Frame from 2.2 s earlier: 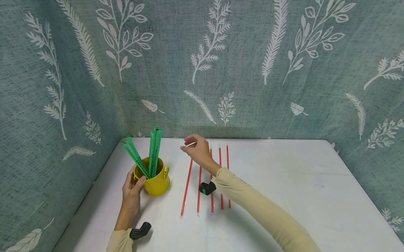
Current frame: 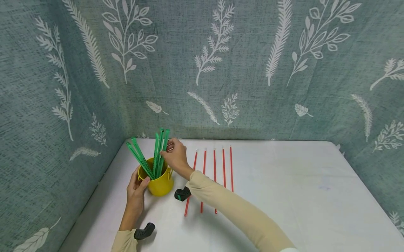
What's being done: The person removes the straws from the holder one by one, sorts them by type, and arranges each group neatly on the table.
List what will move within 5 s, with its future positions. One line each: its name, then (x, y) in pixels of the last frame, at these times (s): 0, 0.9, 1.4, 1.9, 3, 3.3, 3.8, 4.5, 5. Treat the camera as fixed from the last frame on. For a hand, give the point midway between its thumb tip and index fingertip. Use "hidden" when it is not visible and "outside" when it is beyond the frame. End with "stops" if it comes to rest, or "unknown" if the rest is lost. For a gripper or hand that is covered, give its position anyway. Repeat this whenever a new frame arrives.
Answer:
green wrapped straw: (163, 153) (171, 143) (180, 135) (195, 133) (220, 137) (226, 139) (230, 142) (237, 148) (241, 154)
right hand: (159, 148) (169, 133) (180, 126) (192, 124) (216, 126) (221, 128) (225, 130) (231, 135) (234, 141)

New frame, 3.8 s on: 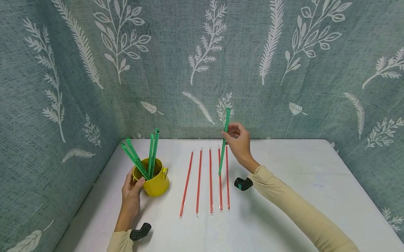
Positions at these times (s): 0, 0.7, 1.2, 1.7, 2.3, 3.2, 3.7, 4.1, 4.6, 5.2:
green wrapped straw: (224, 141) (230, 147) (235, 153) (236, 161) (237, 171) (239, 177) stops
right hand: (219, 130) (225, 134) (229, 140) (230, 146) (230, 156) (232, 162) (227, 155) (215, 148) (199, 143) (177, 142)

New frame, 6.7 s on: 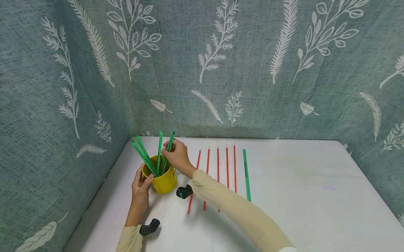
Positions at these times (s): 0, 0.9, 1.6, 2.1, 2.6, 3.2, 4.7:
green wrapped straw: (167, 153) (173, 148) (193, 135) (208, 134) (221, 134) (231, 140) (250, 159)
right hand: (158, 148) (170, 137) (194, 124) (209, 120) (220, 120) (229, 124) (243, 139)

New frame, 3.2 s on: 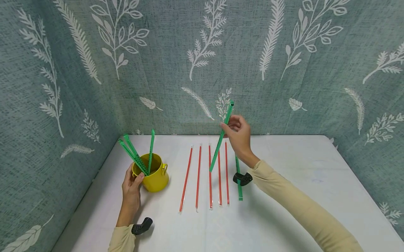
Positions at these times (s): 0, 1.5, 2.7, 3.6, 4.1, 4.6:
green wrapped straw: (222, 137) (240, 155) (243, 166) (243, 172) stops
right hand: (219, 121) (234, 136) (236, 147) (236, 156) (237, 155) (230, 149)

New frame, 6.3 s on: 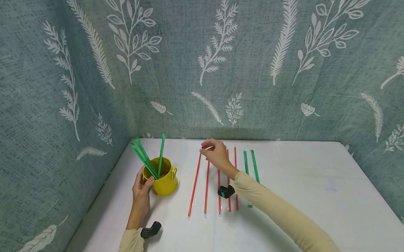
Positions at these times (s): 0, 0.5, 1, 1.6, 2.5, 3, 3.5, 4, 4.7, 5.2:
green wrapped straw: (162, 155) (162, 155) (162, 155) (161, 156) (165, 155) (167, 151) (170, 148) (173, 144) (190, 136) (206, 137)
right hand: (195, 148) (181, 147) (168, 148) (157, 147) (159, 146) (162, 142) (165, 140) (170, 134) (188, 125) (204, 126)

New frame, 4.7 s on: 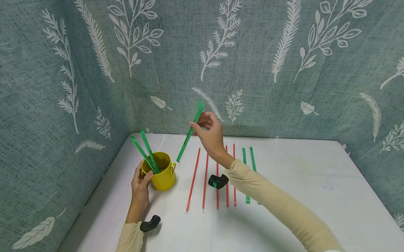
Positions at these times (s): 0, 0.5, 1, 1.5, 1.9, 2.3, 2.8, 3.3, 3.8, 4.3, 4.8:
green wrapped straw: (191, 132) (207, 134) (220, 134) (229, 139) (236, 143) (243, 146) (249, 150) (256, 154) (262, 162) (264, 170) (263, 174)
right hand: (189, 121) (205, 122) (218, 123) (226, 126) (234, 128) (240, 130) (244, 133) (248, 137) (253, 142) (255, 151) (255, 156)

